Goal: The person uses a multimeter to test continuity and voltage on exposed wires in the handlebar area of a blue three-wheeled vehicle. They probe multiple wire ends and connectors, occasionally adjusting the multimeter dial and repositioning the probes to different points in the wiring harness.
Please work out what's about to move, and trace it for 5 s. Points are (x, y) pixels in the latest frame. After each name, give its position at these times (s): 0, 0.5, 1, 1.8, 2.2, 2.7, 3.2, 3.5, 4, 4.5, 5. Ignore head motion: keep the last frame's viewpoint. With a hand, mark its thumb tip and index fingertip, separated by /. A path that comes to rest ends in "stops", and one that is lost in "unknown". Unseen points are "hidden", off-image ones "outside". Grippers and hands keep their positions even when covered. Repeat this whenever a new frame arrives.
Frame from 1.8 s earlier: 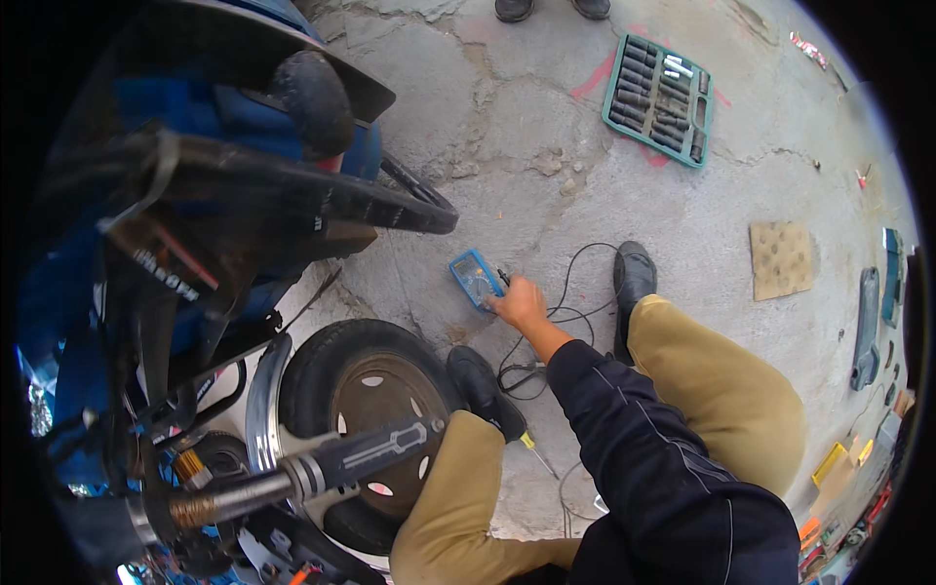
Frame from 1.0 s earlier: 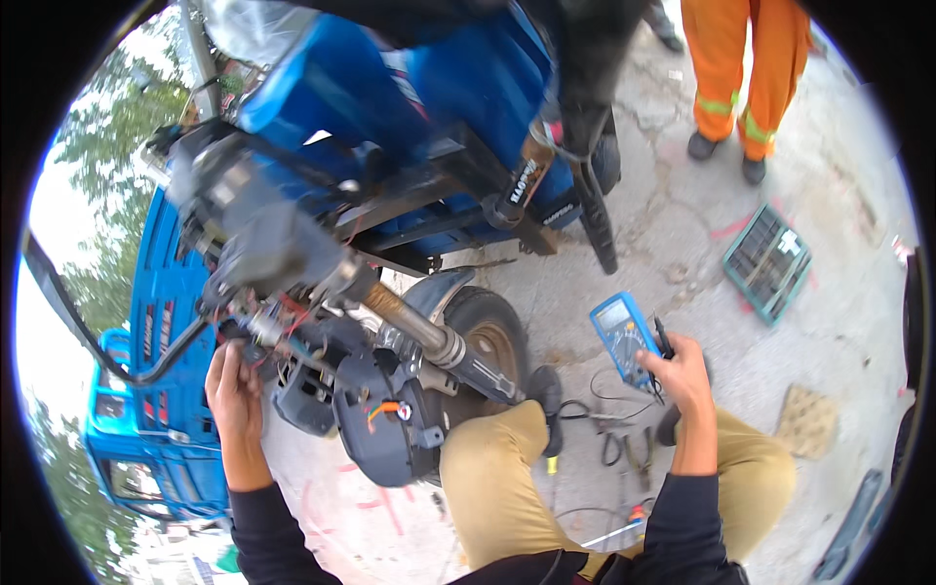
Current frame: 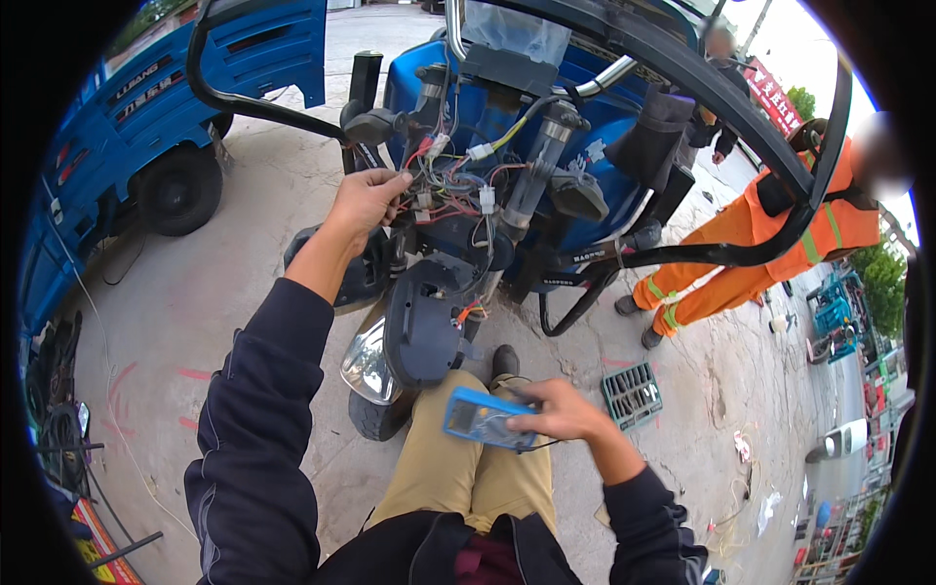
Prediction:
blue digital multimeter: (490, 420) (450, 416) (433, 414) stops
black test probe with lead: (524, 398) (500, 382) (541, 224) (468, 197) (448, 172) (457, 193) (456, 193) (458, 196) (467, 196) (467, 196) (471, 154)
left hand: (409, 177)/(407, 190) (400, 192)/(404, 194) (419, 149)/(413, 169) (438, 152)/(427, 167) (439, 144)/(428, 162) (437, 139)/(429, 158) (431, 135)/(428, 157) (422, 146)/(425, 161) (425, 175)/(425, 172) (425, 178)/(411, 181) (429, 185)/(422, 184)
right hand: (511, 425)/(519, 411) (491, 403)/(500, 392) (540, 242)/(521, 217) (482, 208)/(456, 215) (454, 188)/(446, 193) (463, 213)/(459, 217) (463, 208)/(457, 213) (466, 211)/(460, 217) (471, 211)/(464, 217) (473, 216)/(465, 227) (451, 174)/(452, 174)

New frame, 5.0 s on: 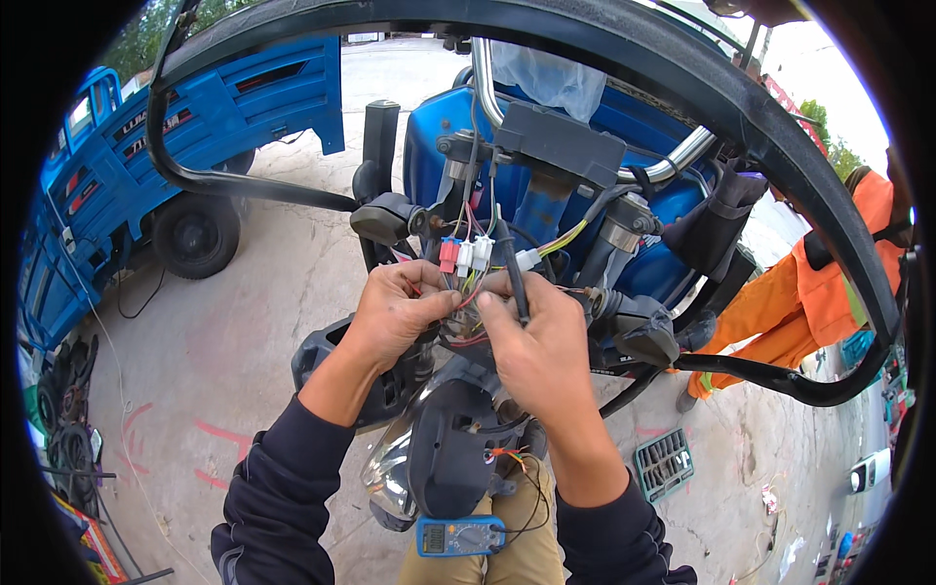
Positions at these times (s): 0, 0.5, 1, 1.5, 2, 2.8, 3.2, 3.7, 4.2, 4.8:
black test probe with lead: (513, 271) (491, 253) (526, 246) (531, 290) (516, 336) (488, 311) (479, 302) (478, 302) (469, 295) (472, 295)
left hand: (459, 301)/(450, 298) (459, 297)/(454, 300) (455, 286)/(454, 290) (454, 305)/(459, 300) (440, 286)/(444, 287) (468, 235)/(462, 266) (462, 235)/(462, 265) (465, 227)/(455, 266) (464, 233)/(457, 265) (459, 217)/(448, 265)
right hand: (487, 301)/(488, 296) (465, 271)/(478, 284) (488, 263)/(490, 273) (526, 312)/(503, 323) (516, 360)/(500, 357) (498, 339)/(487, 330) (489, 334)/(479, 324) (494, 325)/(467, 330) (481, 318)/(478, 332) (486, 320)/(480, 338)

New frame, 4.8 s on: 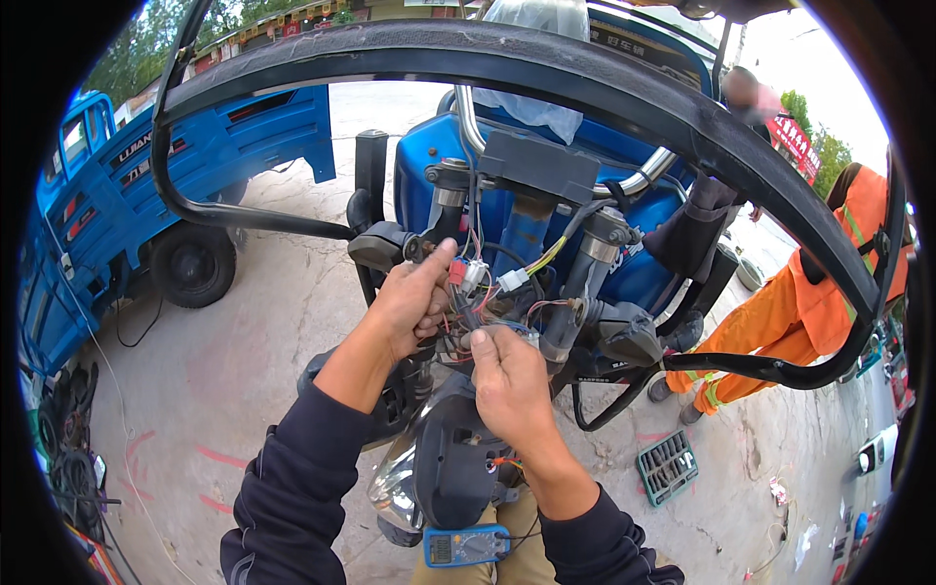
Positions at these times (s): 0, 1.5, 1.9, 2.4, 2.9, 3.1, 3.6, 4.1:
black test probe with lead: (465, 313) (469, 313) (471, 312) (467, 310) (461, 309) (461, 308) (445, 334) (445, 334)
wire bundle with red and white connectors: (467, 273) (460, 273) (461, 274) (458, 276) (452, 275) stops
left hand: (449, 241)/(442, 286) (445, 250)/(441, 292) (447, 250)/(447, 291) (445, 254)/(443, 292) (439, 254)/(437, 289) (440, 253)/(439, 287) (371, 314)/(389, 307) (357, 321)/(369, 295)
right hand: (479, 335)/(474, 352) (483, 334)/(483, 354) (484, 333)/(490, 346) (479, 325)/(471, 346) (472, 322)/(472, 348) (471, 318)/(471, 336) (600, 467)/(588, 472) (585, 506)/(578, 507)

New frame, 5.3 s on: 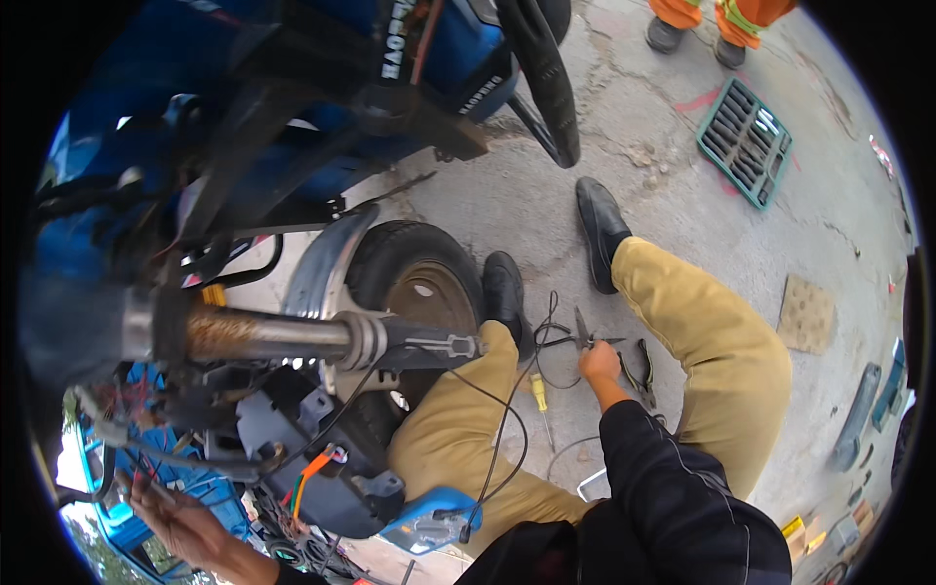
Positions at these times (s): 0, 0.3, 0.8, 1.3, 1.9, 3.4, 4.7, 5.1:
test probe with grey collar: (588, 344) (621, 289) (607, 503) (174, 497) (160, 472) (171, 475) (144, 461) (147, 461)
thin black lead wire with bare end: (154, 427) (154, 430) (129, 435) (137, 447) (152, 467) (147, 472) (129, 475) (128, 468)
left hand: (141, 503)/(120, 468) (144, 471)/(132, 445) (142, 454)/(125, 438) (143, 459)/(132, 445) (155, 475)/(141, 457) (140, 477)/(137, 460) (138, 494)/(127, 458) (134, 488)/(133, 452)
right hand: (584, 349)/(594, 351) (603, 287)/(614, 296) (562, 500)/(542, 466) (204, 513)/(171, 500) (180, 481)/(155, 468) (195, 488)/(164, 475) (168, 475)/(143, 461) (170, 474)/(143, 461)

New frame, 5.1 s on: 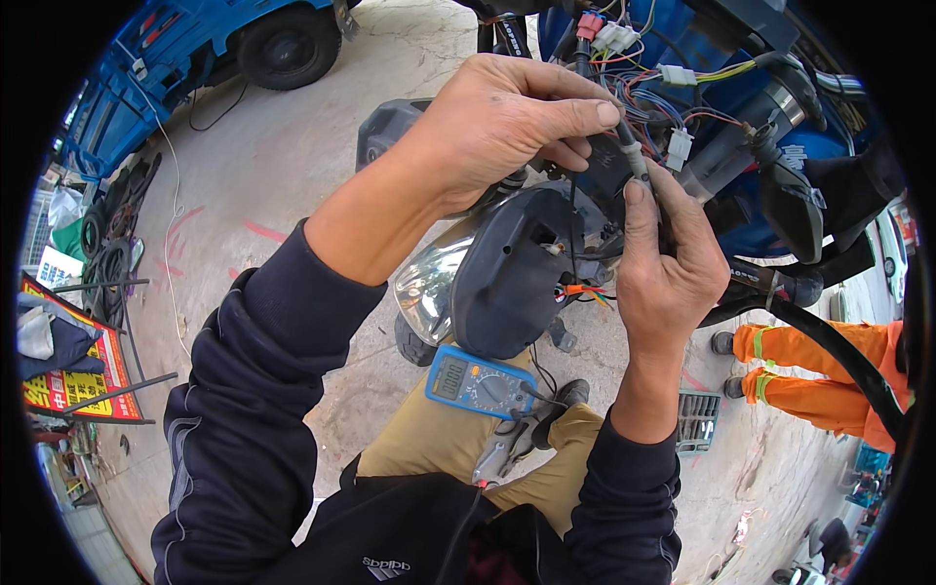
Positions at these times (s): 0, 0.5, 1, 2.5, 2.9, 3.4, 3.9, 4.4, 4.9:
test probe with grey collar: (633, 155) (627, 159) (618, 161) (623, 159) (618, 165) (645, 178) (694, 214) (563, 407) (500, 393)
thin black lead wire with bare end: (616, 108) (599, 120) (590, 124) (599, 120) (600, 121) (554, 92) (544, 69) (576, 133) (576, 168)
left hand: (611, 114)/(608, 111) (588, 117)/(600, 116) (580, 119)/(593, 112) (581, 114)/(595, 115) (583, 123)/(595, 123) (532, 83)/(555, 93) (528, 59)/(544, 67) (571, 136)/(566, 143) (574, 169)/(572, 165)
right hand: (631, 187)/(648, 163) (627, 195)/(650, 166) (622, 197)/(638, 167) (626, 199)/(643, 179) (621, 204)/(638, 185) (645, 216)/(667, 192) (686, 234)/(689, 220) (543, 405)/(546, 395) (505, 408)/(506, 388)

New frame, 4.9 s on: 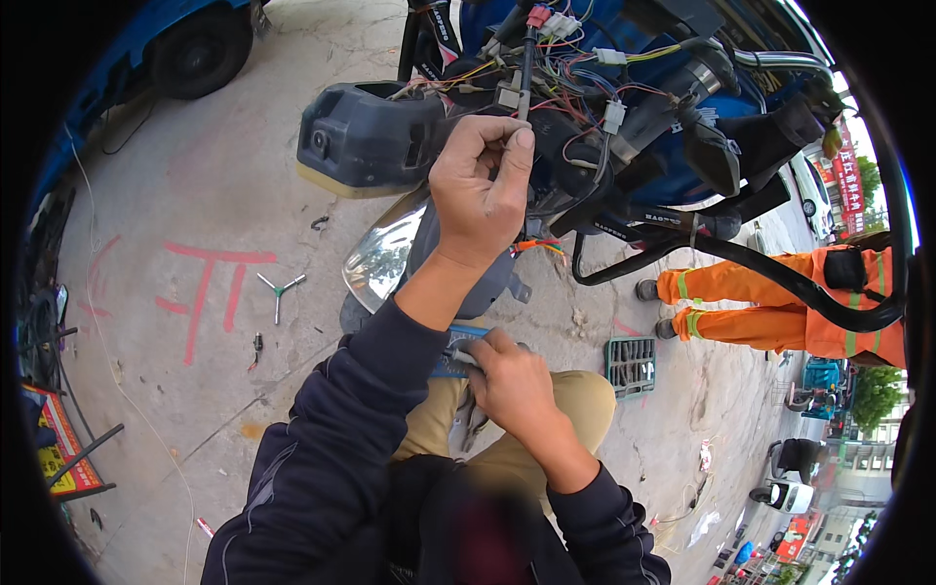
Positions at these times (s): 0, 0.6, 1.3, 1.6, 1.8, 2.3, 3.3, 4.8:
test probe with grey collar: (465, 357) (462, 360) (487, 373) (478, 356) (477, 357) (477, 364) (592, 224) (545, 154)
thin black lead wire with bare end: (529, 135) (576, 163) (574, 164) (574, 163) (575, 164) (563, 155) (548, 126) (527, 117)
left hand: (529, 135)/(526, 132) (561, 168)/(561, 156) (556, 166)/(561, 158) (558, 158)/(562, 156) (561, 161)/(565, 156) (550, 150)/(558, 148) (532, 125)/(542, 108) (517, 113)/(519, 121)
right hand: (473, 370)/(470, 351) (475, 374)/(461, 352) (477, 369)/(493, 368) (459, 355)/(485, 363) (461, 358)/(481, 361) (473, 369)/(474, 351) (604, 257)/(606, 227) (553, 181)/(562, 145)

